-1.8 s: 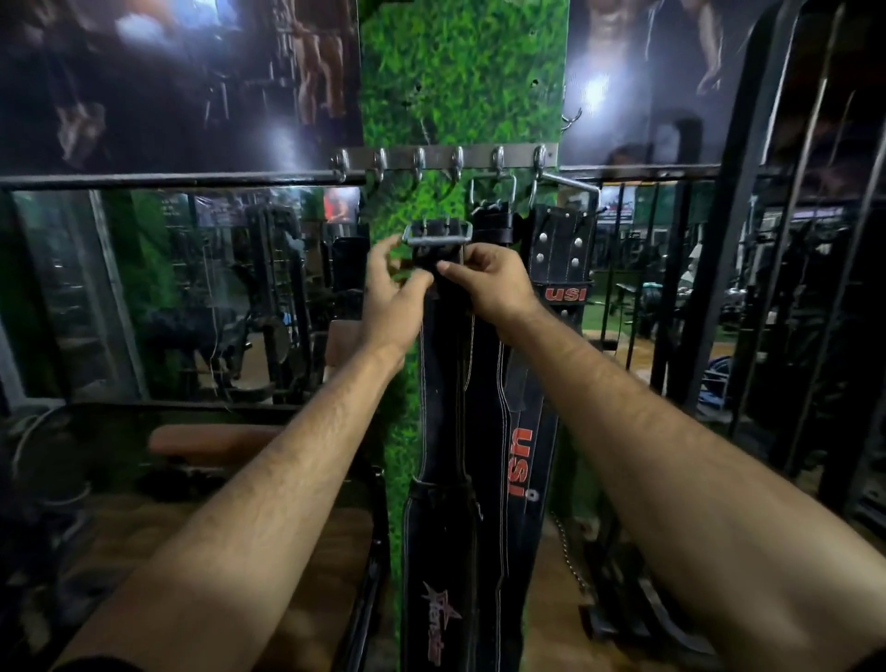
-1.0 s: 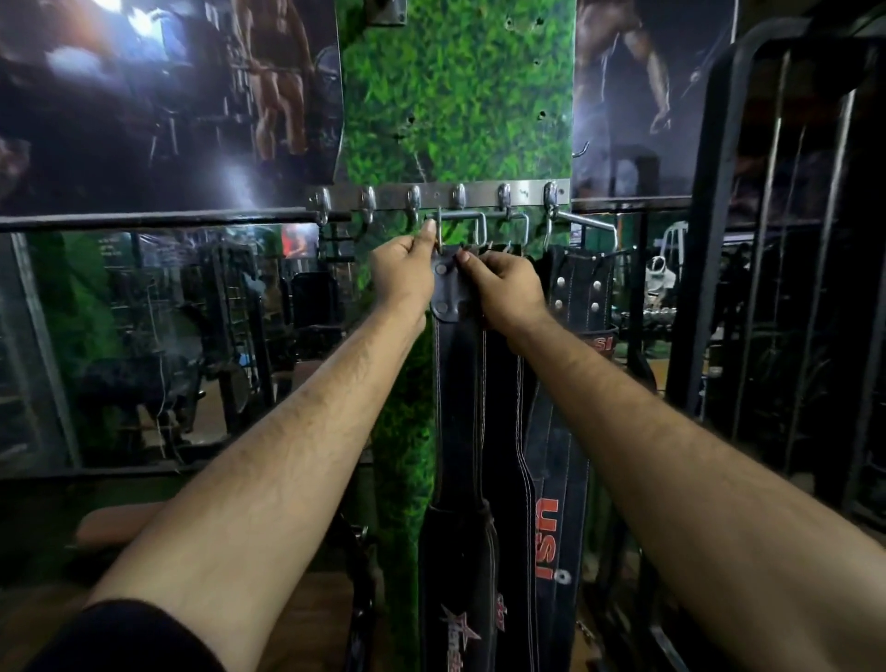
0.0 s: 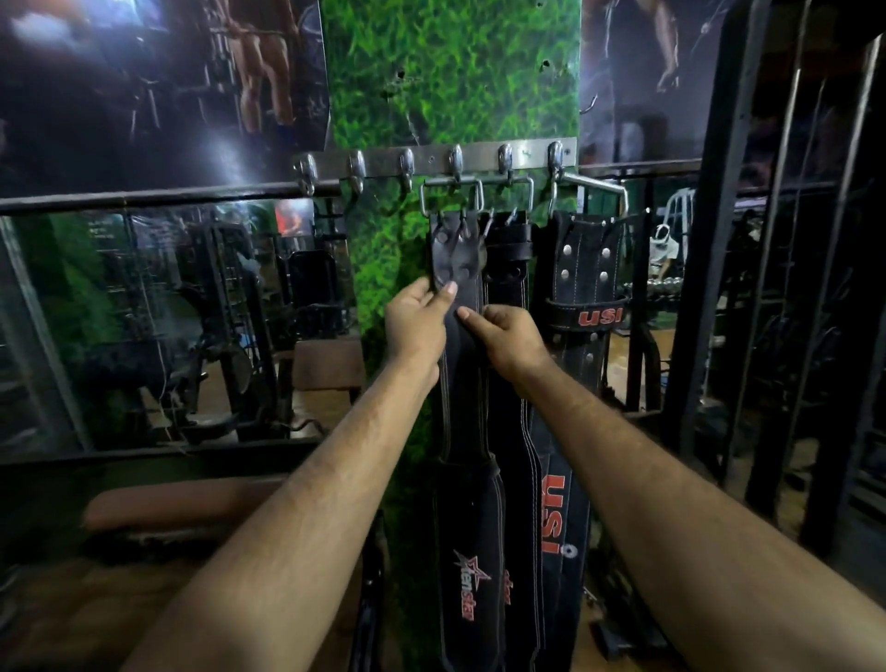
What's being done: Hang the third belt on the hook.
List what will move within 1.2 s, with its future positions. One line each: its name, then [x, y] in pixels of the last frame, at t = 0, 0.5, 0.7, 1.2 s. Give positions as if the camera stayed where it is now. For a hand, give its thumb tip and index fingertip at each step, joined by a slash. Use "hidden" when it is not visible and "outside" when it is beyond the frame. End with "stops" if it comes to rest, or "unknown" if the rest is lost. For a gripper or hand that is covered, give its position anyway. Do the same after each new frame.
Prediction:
black leather belt with red star logo: [469, 485] [474, 495] [475, 496] [477, 504]
left hand: [452, 291]/[438, 285] [461, 458]/[459, 456] [459, 483]/[454, 464] [477, 619]/[476, 605]
right hand: [458, 310]/[479, 337] [475, 459]/[471, 461] [479, 484]/[479, 470] [487, 629]/[482, 616]

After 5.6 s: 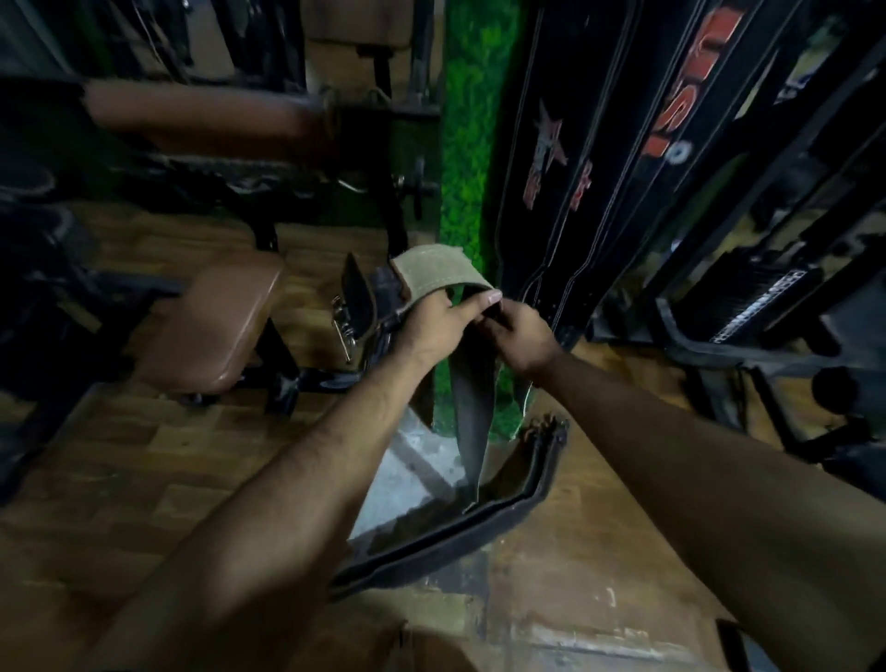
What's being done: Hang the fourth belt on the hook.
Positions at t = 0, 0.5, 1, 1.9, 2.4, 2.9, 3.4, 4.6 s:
black Iron Blast belt: [472, 353] [524, 270] [617, 254] [592, 116] outside outside outside outside
right hand: [475, 316]/[475, 320] [540, 90]/[535, 121] outside unknown

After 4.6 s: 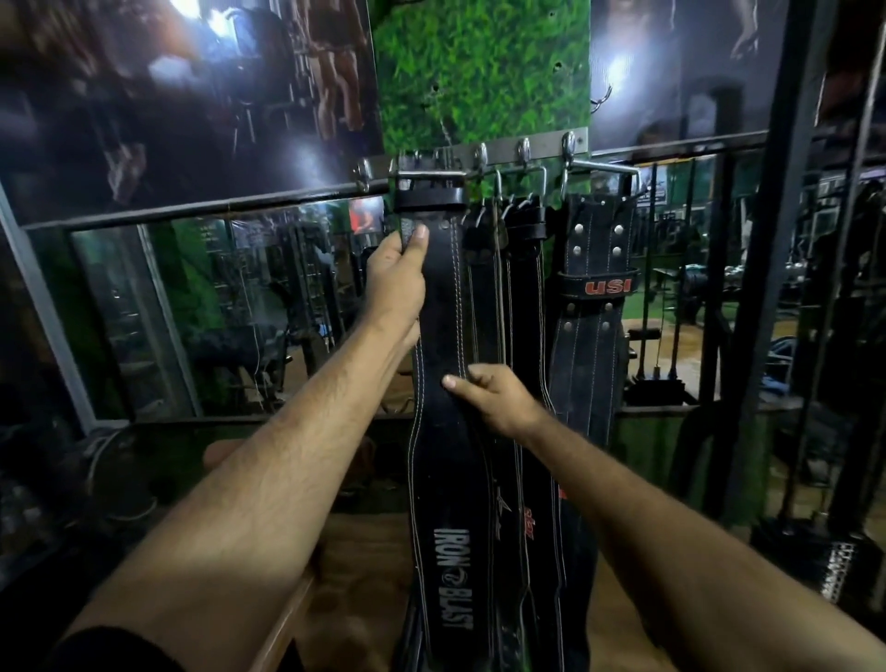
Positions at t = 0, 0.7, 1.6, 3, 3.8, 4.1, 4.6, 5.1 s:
black Iron Blast belt: [448, 457] [436, 457] [440, 489] [462, 431] [470, 455] [480, 473] [487, 507] [471, 567]
left hand: [424, 228]/[439, 230] [393, 239]/[400, 247] [408, 261]/[397, 276] [427, 233]/[438, 245] [452, 461]/[452, 450] [462, 558]/[459, 551] [475, 639]/[469, 632] outside
right hand: [447, 391]/[461, 406] [437, 488]/[443, 471] [439, 243]/[442, 244] [446, 272]/[458, 270] [460, 476]/[468, 466] [463, 560]/[474, 553] [480, 648]/[495, 646] outside

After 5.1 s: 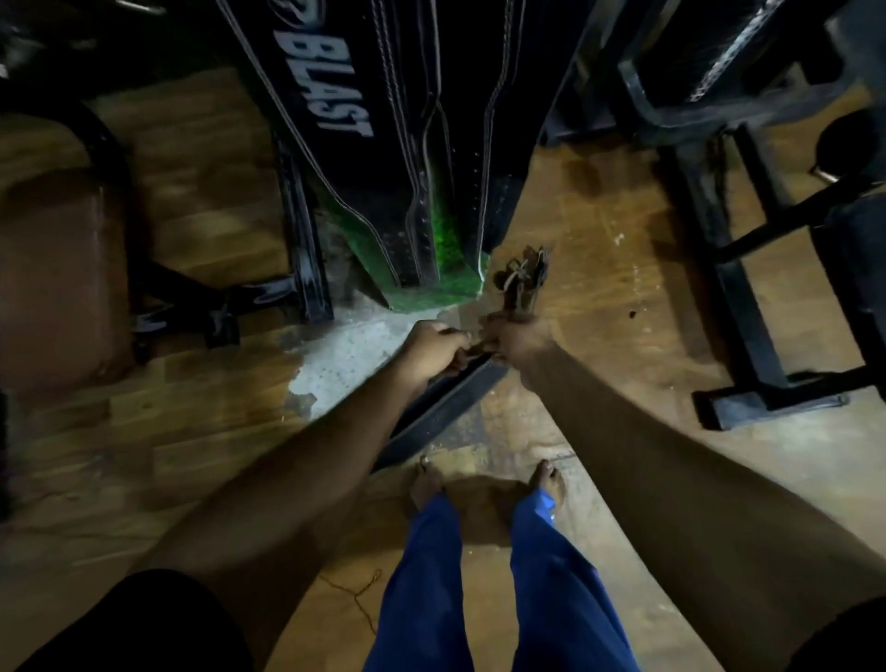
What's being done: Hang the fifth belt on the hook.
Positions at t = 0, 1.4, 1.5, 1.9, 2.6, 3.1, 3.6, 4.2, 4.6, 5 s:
plain wide black leather belt: [426, 405] [485, 373] [484, 372] [509, 345] [824, 537] hidden hidden hidden hidden hidden
left hand: [467, 339]/[466, 349] [514, 339]/[517, 343] [517, 332]/[516, 335] [541, 268]/[528, 283] [847, 188]/[826, 253] unknown
right hand: [491, 327]/[485, 330] [532, 336]/[535, 345] [536, 328]/[541, 336] [550, 284]/[556, 297] [883, 161]/[873, 165] unknown

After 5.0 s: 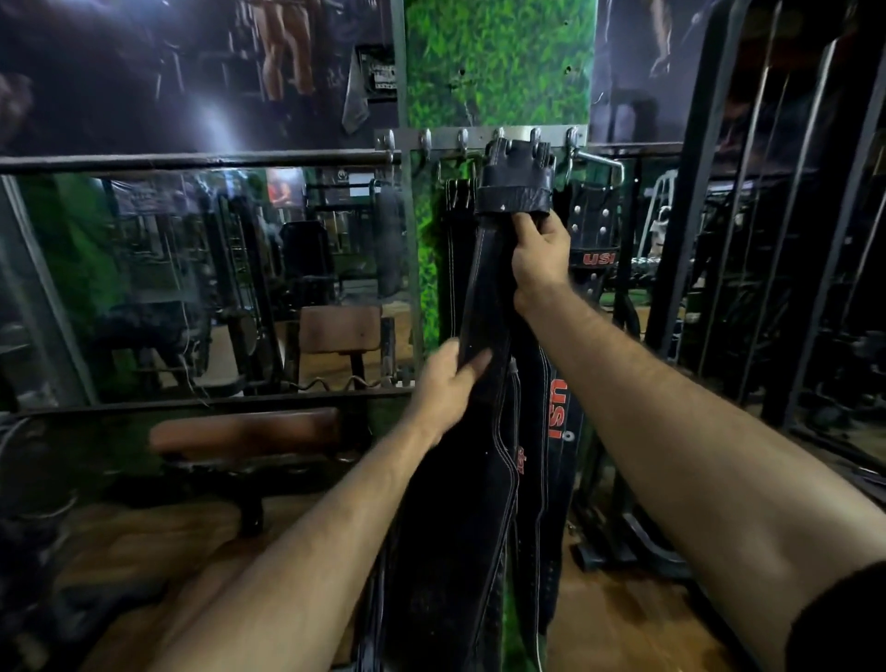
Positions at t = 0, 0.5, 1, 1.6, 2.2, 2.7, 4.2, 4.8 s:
plain wide black leather belt: [460, 457] [447, 455] [448, 477] [446, 455] [438, 469] [431, 464] [447, 442] [425, 441]
left hand: [487, 357]/[487, 359] [449, 412]/[439, 391] [409, 270]/[419, 274] [380, 239]/[388, 241] [383, 260]/[379, 267] [381, 253]/[385, 256] [404, 203]/[407, 203] [395, 185]/[400, 196]
right hand: [513, 218]/[510, 210] [478, 222]/[476, 215] [421, 296]/[417, 295] [434, 438]/[460, 439] [421, 444]/[433, 445] [430, 344]/[432, 357] [429, 203]/[432, 200] [419, 192]/[417, 208]

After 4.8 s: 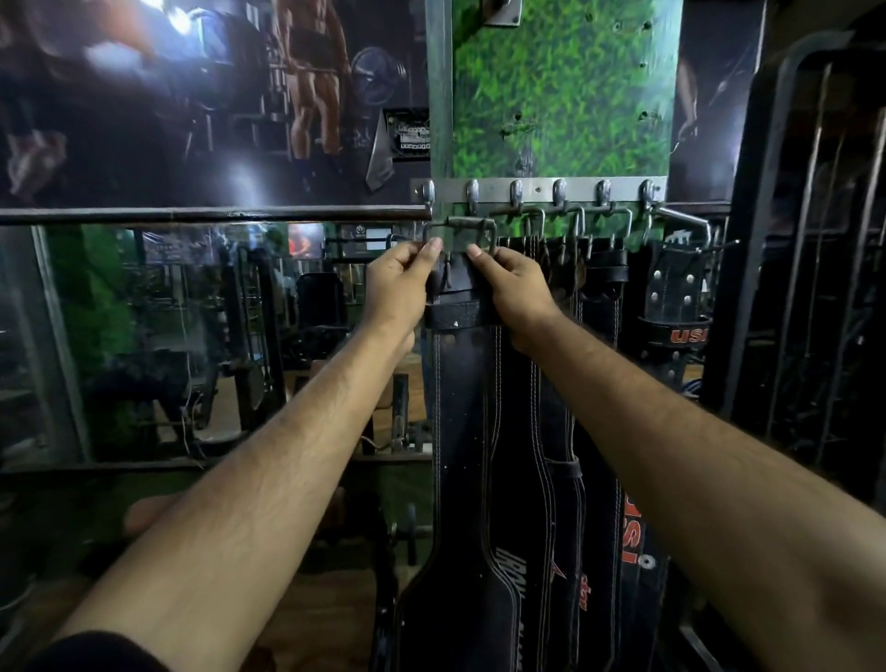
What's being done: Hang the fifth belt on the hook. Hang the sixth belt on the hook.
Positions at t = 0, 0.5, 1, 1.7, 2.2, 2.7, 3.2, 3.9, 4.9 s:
plain wide black leather belt: [461, 568] [481, 527] [481, 511] [477, 527] [475, 549] [478, 559] [479, 632] hidden hidden
left hand: [438, 243]/[443, 256] [449, 215]/[459, 230] [451, 225]/[461, 243] [478, 447]/[453, 476] [460, 537]/[455, 525] outside outside outside outside
right hand: [468, 252]/[462, 271] [477, 212]/[482, 250] [481, 237]/[487, 246] [471, 455]/[488, 480] [483, 543]/[490, 527] outside outside outside outside

